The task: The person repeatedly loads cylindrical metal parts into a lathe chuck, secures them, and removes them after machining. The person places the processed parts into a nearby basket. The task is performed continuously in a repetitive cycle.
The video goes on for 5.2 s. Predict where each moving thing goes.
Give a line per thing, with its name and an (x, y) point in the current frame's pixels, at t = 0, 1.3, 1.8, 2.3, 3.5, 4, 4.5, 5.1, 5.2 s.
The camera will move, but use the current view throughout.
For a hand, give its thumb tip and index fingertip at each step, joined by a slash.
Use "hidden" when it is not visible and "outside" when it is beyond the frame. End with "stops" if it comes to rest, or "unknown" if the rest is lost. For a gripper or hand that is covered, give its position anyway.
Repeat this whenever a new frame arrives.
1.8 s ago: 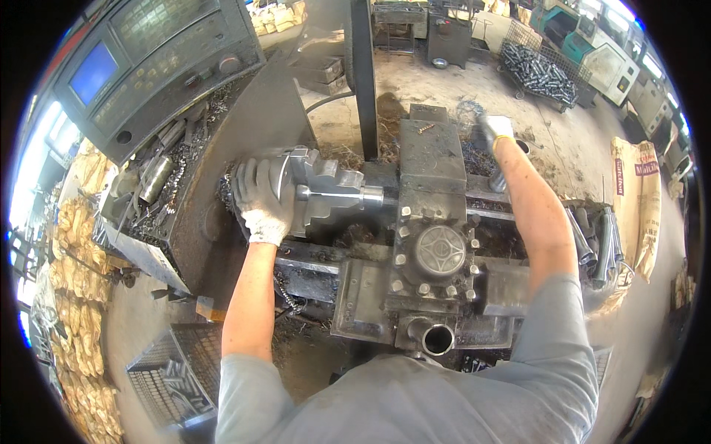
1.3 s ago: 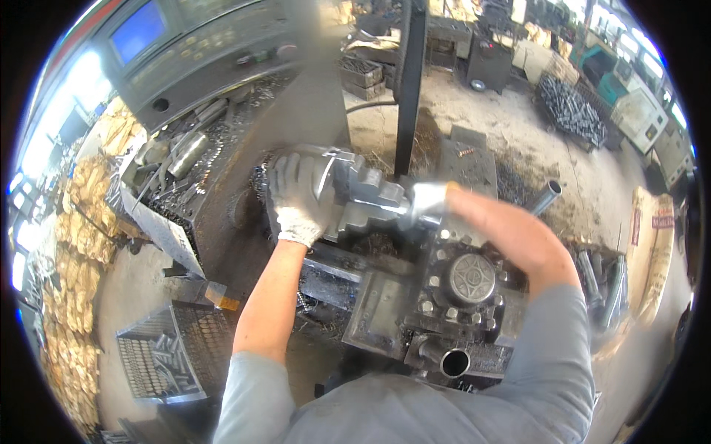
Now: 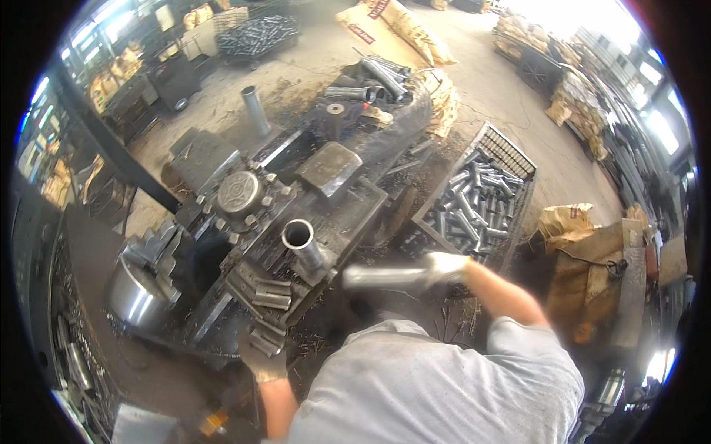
steel tube: (304, 249) (203, 311) (188, 210) (180, 238) (165, 249) hidden hidden hidden hidden
metal half sleeve: (267, 337) (213, 313) hidden hidden hidden hidden hidden hidden hidden
metal half sleeve: (272, 294) (225, 290) (202, 204) hidden hidden hidden hidden hidden hidden
left hand: (242, 325)/(254, 317) (197, 320)/(194, 291) (244, 393)/(245, 388) (236, 437)/(240, 431) (154, 322)/(139, 320) (510, 395)/(506, 391) (574, 313)/(567, 303) (570, 313)/(564, 317) (570, 314)/(563, 318)
right hand: (421, 287)/(415, 280) (225, 327)/(220, 293) (215, 203)/(203, 196) (207, 220)/(197, 211) (308, 309)/(293, 308) (350, 429)/(342, 432) outside outside outside

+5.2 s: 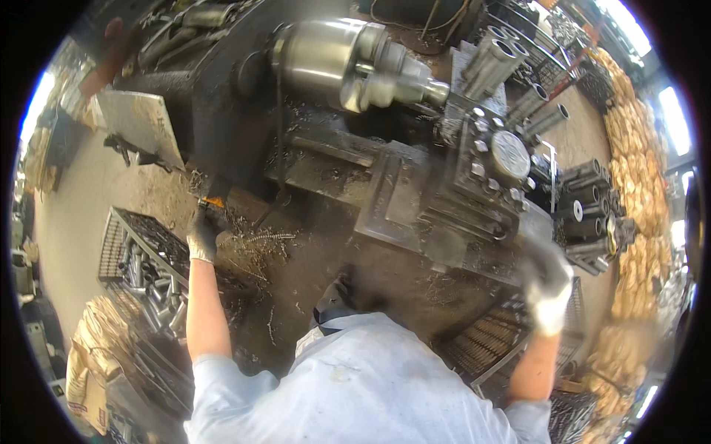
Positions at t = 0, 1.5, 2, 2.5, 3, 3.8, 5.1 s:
steel tube: (429, 90) (429, 90) (429, 90) (425, 92) (485, 67) (403, 241) hidden
steel tube: (489, 70) (489, 70) (489, 70) (489, 70) (489, 70) (489, 70) (381, 137)
metal half sleeve: hidden hidden hidden hidden (483, 88) (343, 217) (343, 175)
metal half sleeve: hidden hidden hidden hidden (483, 83) (405, 199) hidden
left hand: (197, 204)/(209, 206) (286, 279)/(287, 282) (288, 273)/(289, 275) (307, 156)/(297, 133) (360, 57)/(345, 31) (338, 180)/(362, 194) (306, 137)/(353, 146)
right hand: (524, 263)/(526, 241) (456, 125)/(457, 121) (445, 70)/(451, 66) (434, 118)/(443, 117) (491, 119)/(500, 94) (387, 277)/(394, 259) (418, 198)/(422, 190)

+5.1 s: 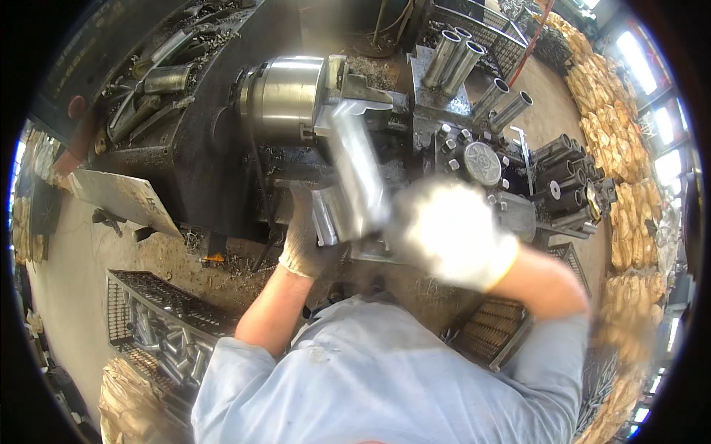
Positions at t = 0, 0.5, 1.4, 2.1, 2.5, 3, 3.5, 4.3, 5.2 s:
steel tube: hidden (466, 250) (466, 250) (466, 250) (466, 250) (466, 250) (461, 250) outside outside
steel tube: (358, 169) (322, 231) (412, 113) (385, 113) (393, 112) (393, 112) (393, 112) hidden hidden
metal half sleeve: (331, 215) (309, 236) hidden hidden hidden hidden hidden hidden hidden
metal half sleeve: hidden (386, 217) (414, 111) hidden hidden hidden hidden hidden hidden
left hand: (290, 188)/(335, 185) (288, 195)/(327, 199) (289, 229)/(291, 224) (194, 272)/(206, 276) (178, 258)/(162, 261) (125, 71)/(110, 51) (333, 338)/(326, 334) outside outside
right hand: (405, 230)/(407, 221) (384, 222)/(388, 214) (433, 126)/(428, 107) (398, 131)/(397, 117) (511, 127)/(514, 113) (524, 247)/(528, 230) (457, 262)/(467, 230) outside outside

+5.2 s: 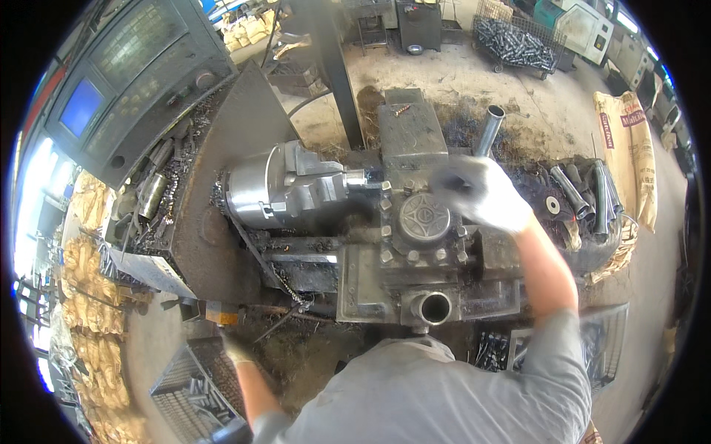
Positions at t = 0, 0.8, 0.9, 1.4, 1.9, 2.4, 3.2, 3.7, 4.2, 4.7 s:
steel tube: (347, 179) (340, 188) (337, 186) (389, 163) (347, 286) (463, 373) hidden hidden hidden hidden
steel tube: (428, 307) (428, 307) (428, 307) (428, 307) (428, 307) (428, 307) (318, 318) (317, 282) (373, 160) (355, 178)
metal half sleeve: hidden hidden hidden hidden (346, 302) (324, 305) (319, 316) (325, 276) hidden hidden
metal half sleeve: hidden hidden hidden (395, 158) (361, 291) (366, 295) (370, 283) (347, 268) (388, 156) hidden
left hand: (224, 322)/(231, 318) (282, 183)/(271, 137) (278, 179)/(260, 142) (280, 174)/(261, 147) (344, 285)/(352, 268) (315, 275)/(341, 282) (327, 296)/(345, 300) (305, 267)/(331, 253) (322, 274)/(326, 263) (223, 330)/(234, 323)
right hand: (444, 198)/(434, 179) (368, 191)/(373, 176) (370, 197)/(373, 186) (412, 170)/(417, 151) (349, 328)/(373, 279) (462, 399)/(469, 393) (368, 310)/(370, 290) (323, 298)/(342, 277) (407, 156)/(394, 138) (383, 194)/(393, 183)

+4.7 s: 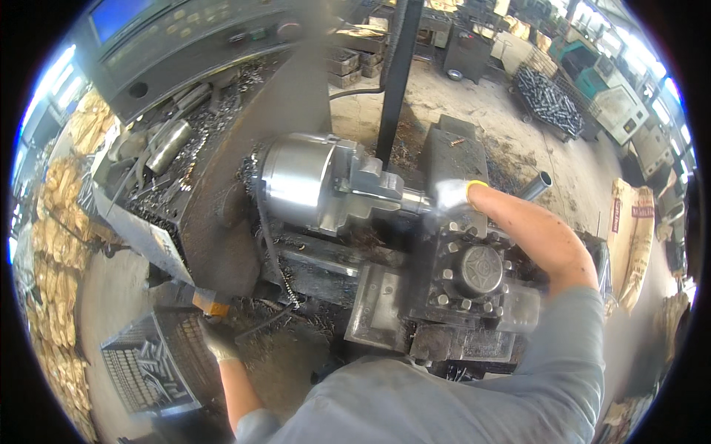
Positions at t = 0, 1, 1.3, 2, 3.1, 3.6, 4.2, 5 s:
left hand: (199, 315)/(213, 311) (256, 102)/(228, 61) (278, 119)/(260, 90) outside (157, 412)/(149, 409) (145, 398)/(143, 391) (143, 396)/(144, 393) (143, 396)/(136, 387)
right hand: (421, 222)/(432, 213) (457, 335)/(455, 307) (424, 378)/(415, 359) (250, 428)/(246, 422) (164, 381)/(165, 376) (167, 320)/(169, 319) (164, 330)/(167, 326) (133, 391)/(130, 388)

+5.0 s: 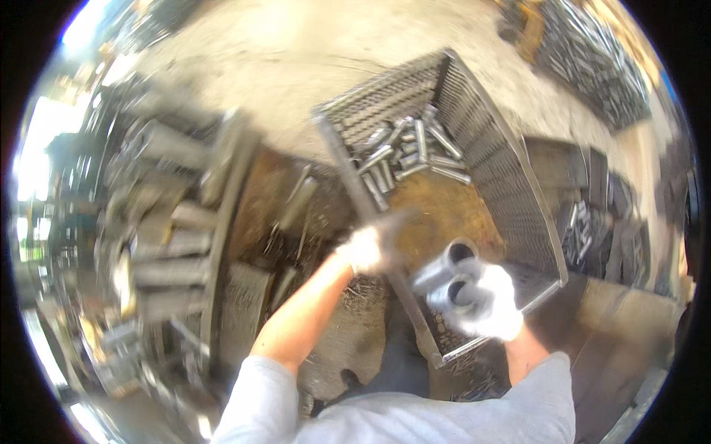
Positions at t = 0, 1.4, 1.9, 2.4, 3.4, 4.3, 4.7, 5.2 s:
steel tube: (158, 419) (158, 419) (158, 419) (158, 416) outside outside outside outside
steel tube: (450, 296) outside outside outside outside outside outside outside
steel tube: (444, 266) outside outside stops
left hand: (401, 258)/(405, 217) outside outside (160, 437)/(148, 437) outside outside outside outside
right hand: (447, 302)/(458, 303) (150, 425)/(134, 406) (124, 402)/(120, 392) (165, 410)/(157, 393) outside outside/(222, 443) (246, 440)/(237, 432) outside

